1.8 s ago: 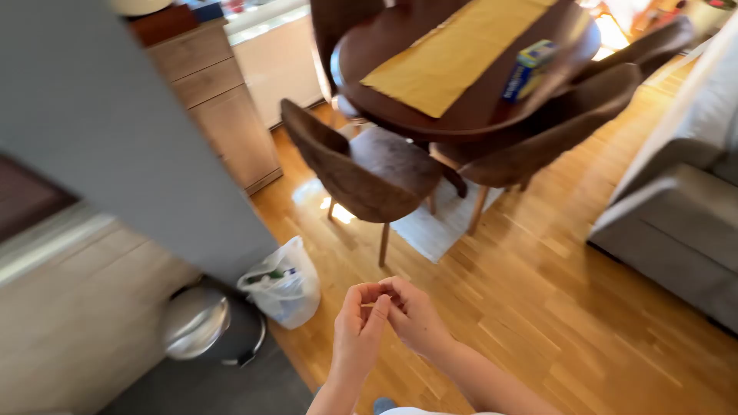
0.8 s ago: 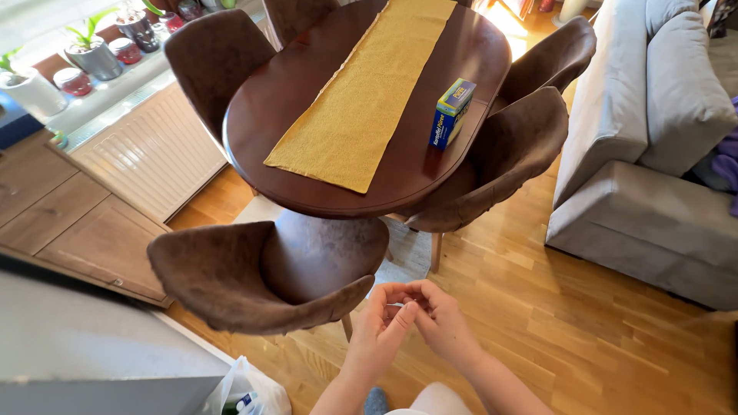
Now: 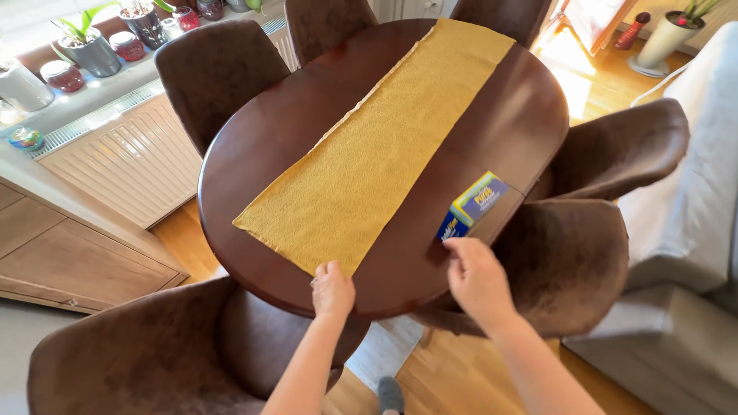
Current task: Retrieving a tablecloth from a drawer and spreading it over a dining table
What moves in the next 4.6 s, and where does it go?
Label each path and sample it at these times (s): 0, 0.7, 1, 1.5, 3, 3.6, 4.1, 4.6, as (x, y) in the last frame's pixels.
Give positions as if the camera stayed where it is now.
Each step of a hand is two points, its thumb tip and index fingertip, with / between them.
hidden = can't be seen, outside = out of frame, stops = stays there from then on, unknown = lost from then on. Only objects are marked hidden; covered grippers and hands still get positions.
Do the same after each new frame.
yellow table runner: (381, 150) (382, 164) (374, 177) (391, 136) (373, 179) (370, 196) (352, 181) (366, 205)
blue and yellow potato puree box: (474, 207) (469, 215) (459, 233) (437, 258) (428, 269) (426, 269) (421, 273) (428, 283)
left hand: (349, 279)/(338, 272) (305, 328)/(303, 326) (258, 345)/(251, 343) (391, 166)/(380, 132) (352, 219)/(349, 218) (304, 258)/(302, 263) (336, 198)/(325, 192) (342, 236)/(339, 230)
right hand: (454, 258)/(445, 245) (484, 226)/(460, 195) (477, 237)/(457, 220) (457, 273)/(448, 243) (446, 286)/(439, 254) (443, 286)/(438, 255) (436, 292)/(433, 258) (443, 300)/(440, 268)

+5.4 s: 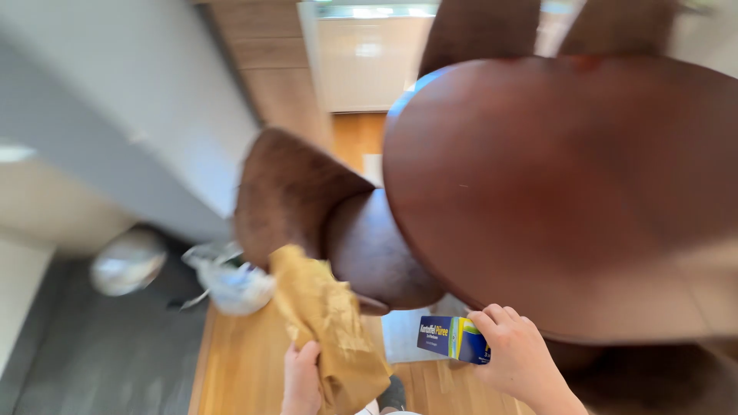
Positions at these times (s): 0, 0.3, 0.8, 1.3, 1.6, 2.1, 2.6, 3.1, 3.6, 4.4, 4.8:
yellow table runner: (329, 329) (271, 393) outside outside outside outside outside outside outside outside hidden
blue and yellow potato puree box: (455, 339) (384, 337) (220, 404) outside outside outside outside outside outside outside hidden
left hand: (321, 346)/(320, 338) outside outside outside outside outside outside outside outside unknown
right hand: (473, 362)/(470, 323) (390, 373)/(372, 343) outside outside outside outside outside outside outside outside outside

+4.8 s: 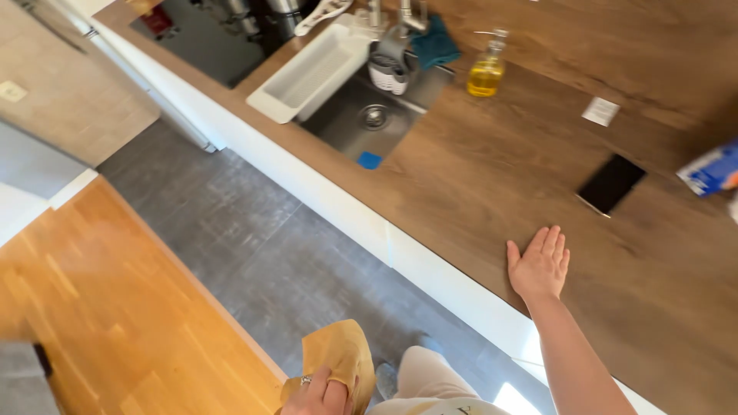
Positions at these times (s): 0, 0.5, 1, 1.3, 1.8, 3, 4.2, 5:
yellow table runner: (338, 364) (246, 306) (178, 262) (122, 296) outside outside outside outside
right hand: (512, 243)/(548, 230) (383, 166)/(411, 152) (360, 127)/(355, 112) (297, 144)/(294, 127) (86, 319)/(74, 316) outside outside outside

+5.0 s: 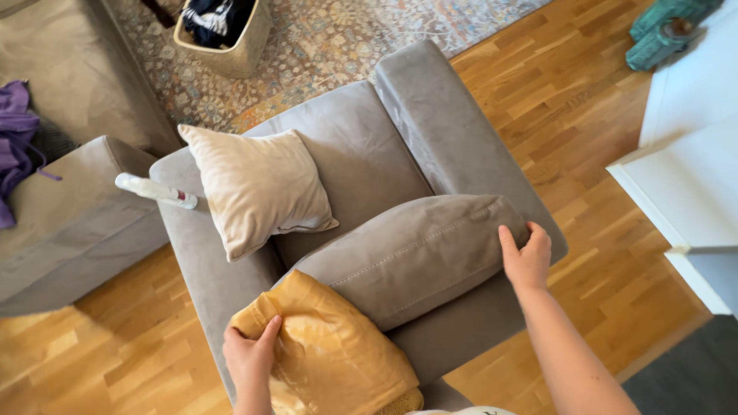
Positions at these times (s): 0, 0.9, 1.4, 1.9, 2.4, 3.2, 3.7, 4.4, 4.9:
grey armchair back cushion: (409, 259) (448, 250) (448, 250) hidden hidden hidden hidden hidden hidden
left hand: (279, 318)/(249, 330) (426, 358)/(411, 322) outside outside outside outside outside outside outside
right hand: (504, 229)/(526, 225) outside outside outside outside outside outside outside outside

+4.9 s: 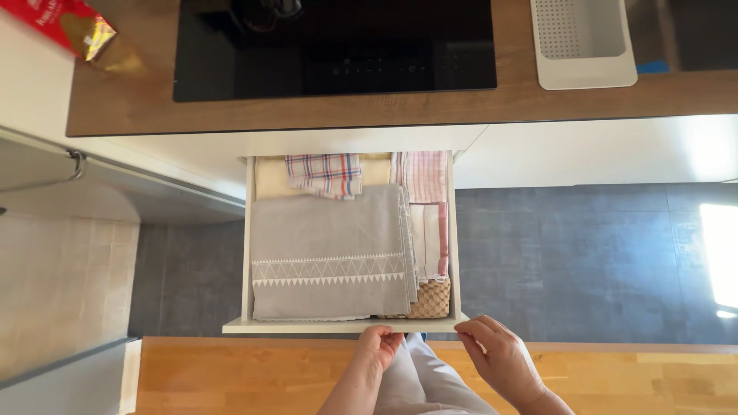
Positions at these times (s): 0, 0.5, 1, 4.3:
red and blue plaid towel: (324, 175) (324, 175) (324, 175) (292, 217)
left hand: (390, 332)/(388, 327) (328, 318)/(326, 315) (324, 289)/(321, 307) unknown
right hand: (464, 335)/(459, 333) (465, 342)/(462, 341) (434, 312)/(436, 285) (327, 278)/(325, 253)

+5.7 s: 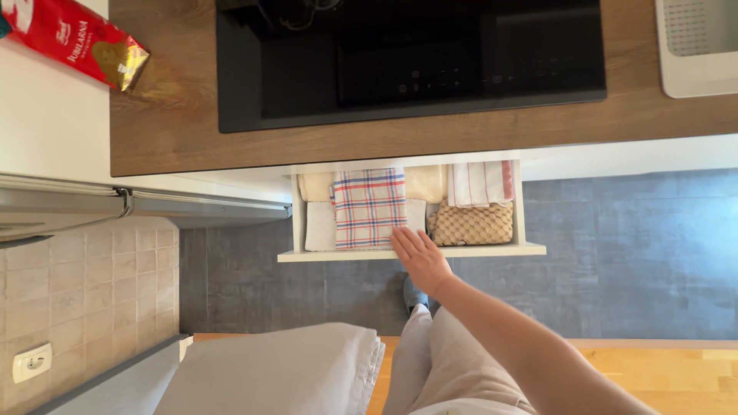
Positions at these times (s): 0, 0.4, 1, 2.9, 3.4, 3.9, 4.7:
white kitchen drawer: (412, 252) (419, 200) (527, 191) hidden hidden hidden hidden
grey tablecloth with white pattern: hidden hidden (489, 309) outside outside outside outside
right hand: (406, 258)/(389, 238) (397, 219)/(390, 210) (521, 300)/(515, 292) outside outside outside outside

